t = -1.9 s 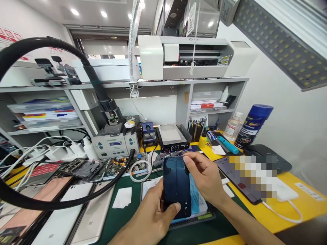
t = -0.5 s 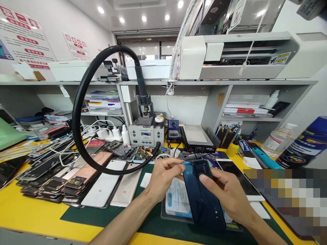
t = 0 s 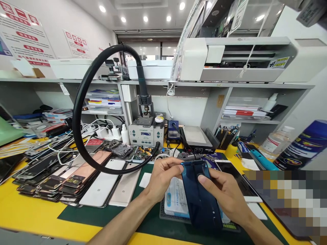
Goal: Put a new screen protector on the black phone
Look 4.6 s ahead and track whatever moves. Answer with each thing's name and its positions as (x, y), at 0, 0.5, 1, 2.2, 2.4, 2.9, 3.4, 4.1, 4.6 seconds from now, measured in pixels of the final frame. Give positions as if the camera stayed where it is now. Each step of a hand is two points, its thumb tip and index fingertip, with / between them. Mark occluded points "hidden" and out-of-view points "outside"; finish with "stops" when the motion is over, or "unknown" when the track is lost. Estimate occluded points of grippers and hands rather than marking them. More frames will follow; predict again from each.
right hand: (199, 175)/(201, 187) (199, 176)/(202, 188) (199, 175)/(199, 185) (198, 174)/(200, 188) (198, 175)/(197, 187) (197, 176)/(195, 184) (196, 175)/(194, 184) (196, 175)/(202, 188) (197, 176)/(202, 188)

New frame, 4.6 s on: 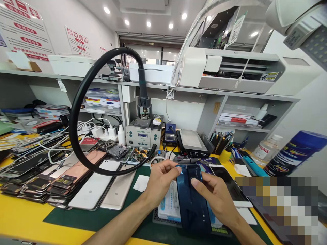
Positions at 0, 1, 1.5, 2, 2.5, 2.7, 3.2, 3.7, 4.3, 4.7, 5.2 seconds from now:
black phone with dark blue back: (193, 199) (194, 197) (193, 201) (197, 194) (197, 187) (195, 186) (191, 189) (186, 185) (187, 189) (188, 182) (187, 172)
left hand: (184, 167)/(180, 172) (185, 166)/(185, 173) (189, 174)/(180, 180) (195, 199)/(193, 193) (196, 203)/(196, 194) (194, 201)/(196, 192) (192, 199)/(198, 197) (188, 185)/(189, 190) (179, 174)/(188, 189) (167, 165)/(173, 171) (185, 174)/(183, 179)
right hand: (192, 179)/(196, 191) (194, 179)/(193, 190) (195, 187)/(193, 197) (197, 194)/(195, 190) (210, 185)/(198, 182) (203, 186)/(194, 181) (201, 188)/(191, 182) (187, 189)/(184, 186) (187, 190)/(184, 184) (196, 186)/(187, 180) (198, 184)/(192, 172)

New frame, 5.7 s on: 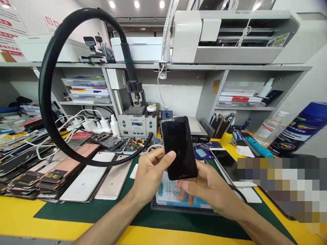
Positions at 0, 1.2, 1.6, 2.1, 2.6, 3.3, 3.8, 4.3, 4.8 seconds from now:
black phone with dark blue back: (179, 148) (178, 146) (178, 147) (180, 150) (180, 148) (175, 143) (175, 143) (189, 154) (197, 148)
left hand: (176, 152)/(167, 168) (175, 155)/(167, 169) (175, 154)/(168, 168) (178, 152)/(174, 164) (178, 152)/(171, 165) (172, 148)/(170, 159) (173, 148)/(171, 156) (185, 157)/(185, 162) (197, 176)/(192, 177)
right hand: (179, 182)/(177, 174) (181, 172)/(178, 165) (180, 170)/(182, 172) (187, 161)/(188, 182) (180, 174)/(179, 168) (178, 171)/(180, 173) (190, 163)/(190, 190) (193, 159)/(195, 171) (203, 152)/(207, 169)

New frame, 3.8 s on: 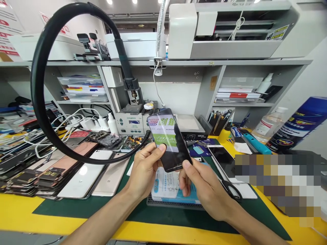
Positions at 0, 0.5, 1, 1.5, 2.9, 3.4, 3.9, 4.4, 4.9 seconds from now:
black phone with dark blue back: (169, 140) (183, 151) (191, 145) (193, 144) (191, 150) (190, 155) (172, 177) (173, 174) (168, 177)
left hand: (166, 145)/(165, 153) (178, 153)/(179, 159) (190, 172)/(186, 173) (188, 171)/(186, 175) (190, 172)/(182, 180) (188, 171)/(181, 175) (166, 149)/(165, 148) (154, 142)/(166, 144) (161, 149)/(164, 150)
right hand: (184, 160)/(183, 186) (186, 156)/(188, 167) (196, 149)/(201, 165) (208, 144)/(214, 168) (208, 146)/(215, 168) (200, 150)/(208, 170) (182, 170)/(195, 188) (184, 168)/(197, 188) (178, 173)/(194, 190)

